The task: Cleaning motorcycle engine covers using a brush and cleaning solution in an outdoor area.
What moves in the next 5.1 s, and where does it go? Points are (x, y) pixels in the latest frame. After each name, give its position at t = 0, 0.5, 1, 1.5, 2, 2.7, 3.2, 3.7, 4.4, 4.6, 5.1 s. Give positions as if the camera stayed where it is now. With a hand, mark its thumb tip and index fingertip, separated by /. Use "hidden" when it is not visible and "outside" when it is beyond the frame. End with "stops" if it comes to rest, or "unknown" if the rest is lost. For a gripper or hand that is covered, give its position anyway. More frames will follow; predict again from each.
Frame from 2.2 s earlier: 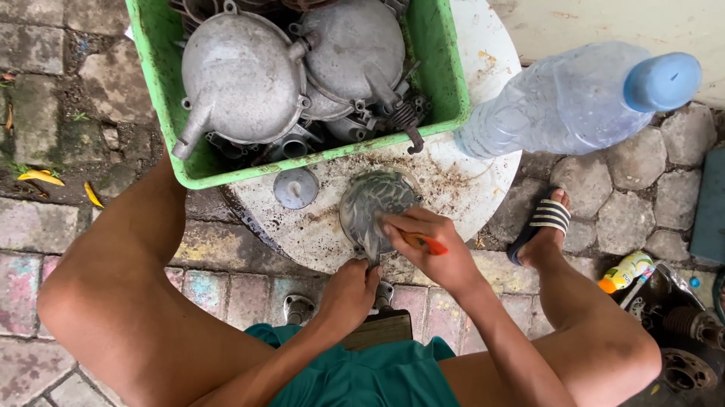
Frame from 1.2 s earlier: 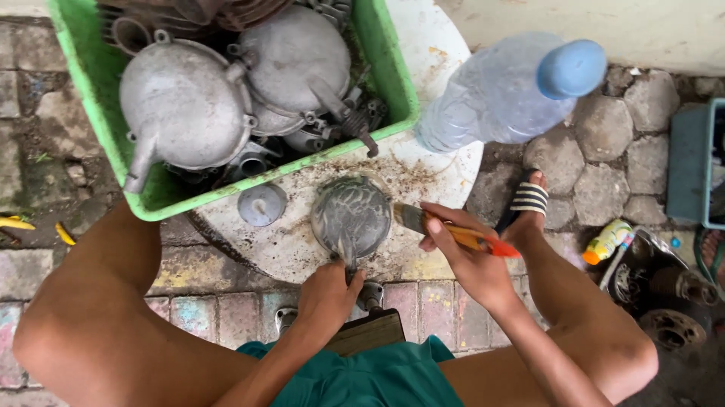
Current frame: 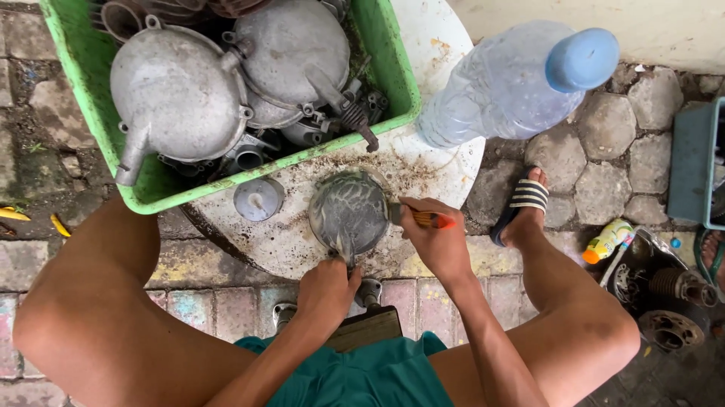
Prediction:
paintbrush with orange-tipped handle: (419, 217) (417, 216) (424, 226) (414, 242) (421, 238) (422, 214) (418, 212) (423, 211) (389, 205) (379, 196) (358, 187)
round dark grey soapy engine cover: (349, 211) (348, 213) (349, 212) (347, 209) (347, 210) (355, 222) stops
left hand: (359, 268)/(345, 282) (359, 267)/(344, 292) (359, 267)/(344, 288) (361, 267)/(345, 281) (360, 267)/(343, 282) (349, 280)/(332, 295) (350, 279)/(335, 297) (350, 279)/(335, 297) (353, 280)/(337, 296) (354, 281)/(338, 296) (356, 279)/(340, 291)
right hand: (403, 211)/(400, 201) (400, 205)/(397, 192) (406, 218)/(402, 210) (396, 235)/(395, 228) (404, 225)/(402, 217) (395, 204)/(393, 190) (393, 205)/(390, 188) (402, 203)/(400, 187) (370, 204)/(371, 188) (357, 199)/(355, 189) (342, 189)/(345, 187)

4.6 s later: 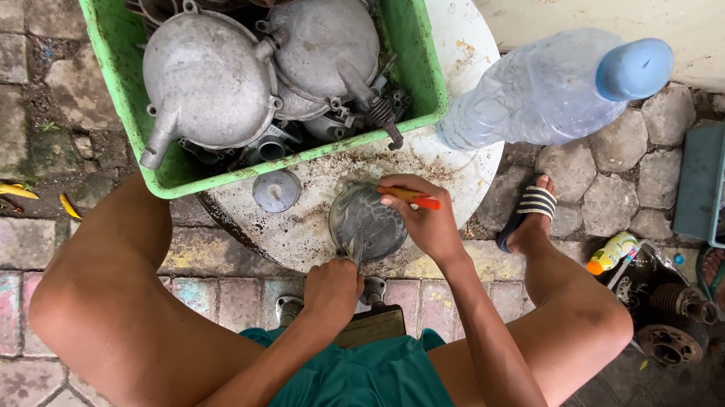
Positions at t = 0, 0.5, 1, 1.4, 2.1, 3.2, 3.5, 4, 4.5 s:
paintbrush with orange-tipped handle: (401, 194) (380, 184) (382, 181) (396, 174) (374, 187) (368, 231) (380, 237) (386, 236) (384, 216)
right hand: (378, 196)/(377, 186) (364, 186)/(366, 184) (368, 186)/(379, 188) (375, 183)/(383, 182) (359, 192)/(359, 190) (368, 240)/(345, 231) (383, 249)/(359, 242) (367, 237)/(359, 232) (361, 219)/(359, 212)

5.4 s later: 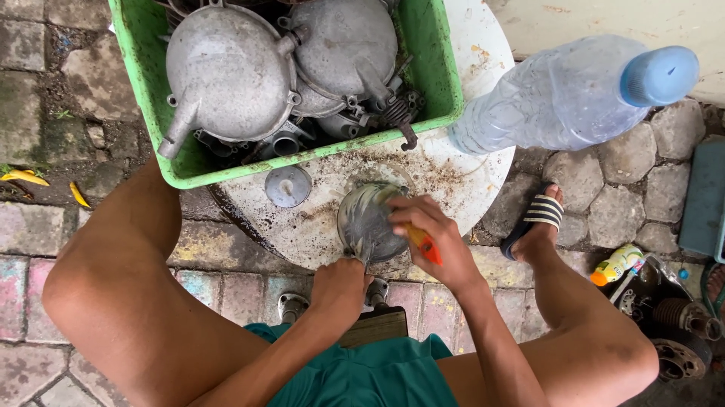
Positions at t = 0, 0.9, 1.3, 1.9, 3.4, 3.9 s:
paintbrush with orange-tipped handle: (415, 232) (415, 216) (424, 229) (426, 228) (429, 237) (435, 235)
right hand: (405, 232)/(388, 225) (399, 210)/(395, 202) (401, 225)/(394, 219) (410, 222)/(404, 216) (414, 228)/(409, 223) (419, 228)/(414, 223)

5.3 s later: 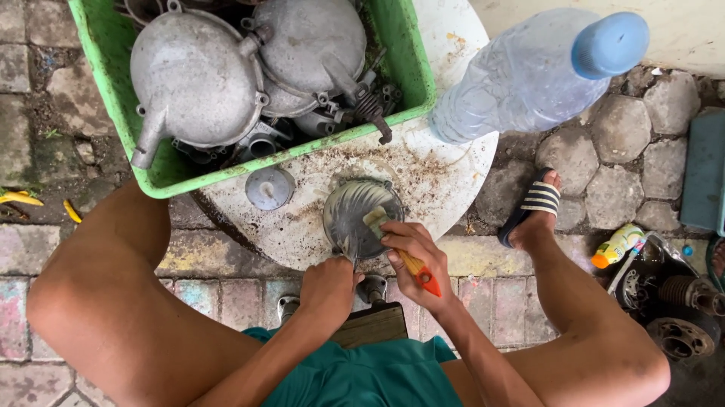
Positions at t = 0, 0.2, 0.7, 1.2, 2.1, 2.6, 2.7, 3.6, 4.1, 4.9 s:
paintbrush with orange-tipped handle: (404, 253) (410, 250) (408, 257) (409, 260) (434, 239) (436, 242) (420, 259) (430, 245) (427, 248) (425, 259)
right hand: (386, 251)/(378, 244) (395, 242)/(387, 236) (394, 248)/(387, 239) (393, 253)/(386, 244) (423, 231)/(416, 224) (423, 232)/(417, 226) (401, 253)/(395, 245) (416, 238)/(411, 229) (414, 238)/(409, 229) (407, 253)/(402, 245)

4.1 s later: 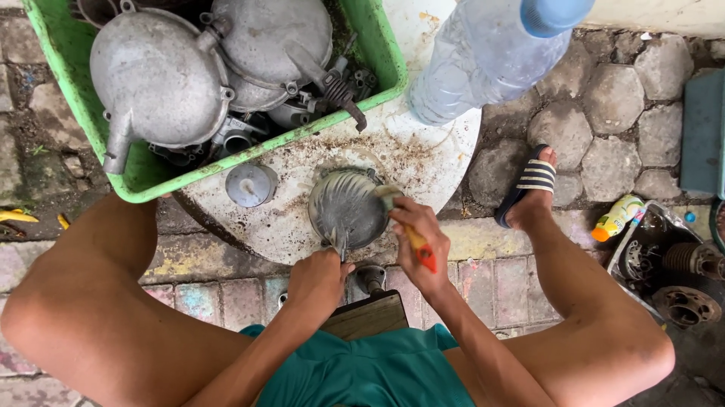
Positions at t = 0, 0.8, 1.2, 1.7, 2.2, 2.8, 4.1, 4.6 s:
paintbrush with orange-tipped handle: (410, 232) (409, 244) (416, 244) (417, 246) (415, 253) (419, 252) (401, 263) (370, 232)
right hand: (396, 224)/(390, 214) (390, 239)/(385, 231) (396, 238)/(387, 229) (398, 240)/(392, 229) (401, 245)/(392, 235) (404, 248)/(397, 237) (386, 259)/(379, 249) (366, 234)/(344, 221)

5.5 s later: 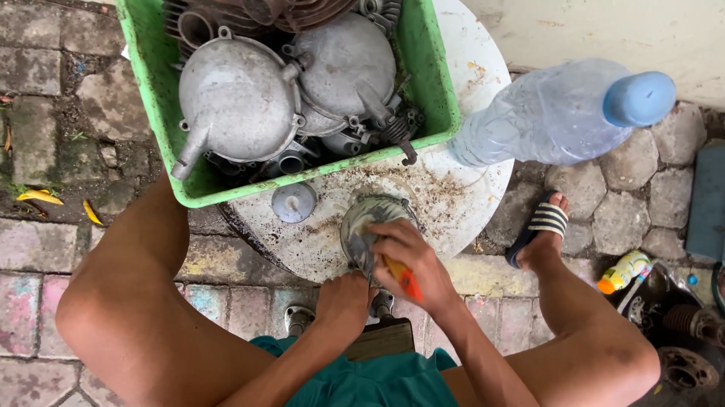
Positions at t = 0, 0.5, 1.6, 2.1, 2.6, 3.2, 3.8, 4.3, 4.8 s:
paintbrush with orange-tipped handle: (392, 263) (429, 249) (440, 247) (419, 253) (413, 251) (388, 271) (395, 250) (421, 246) (419, 252)
left hand: (376, 289)/(360, 295) (373, 291)/(360, 307) (373, 290)/(361, 303) (373, 291)/(360, 302) (356, 299)/(358, 305) (354, 305)/(361, 303) stops
right hand: (373, 263)/(371, 253) (413, 243)/(401, 249) (423, 240)/(411, 239) (403, 243)/(397, 254) (391, 239)/(380, 247) (367, 265)/(372, 279) (375, 237)/(366, 240) (400, 233)/(388, 239) (408, 247)/(405, 268)

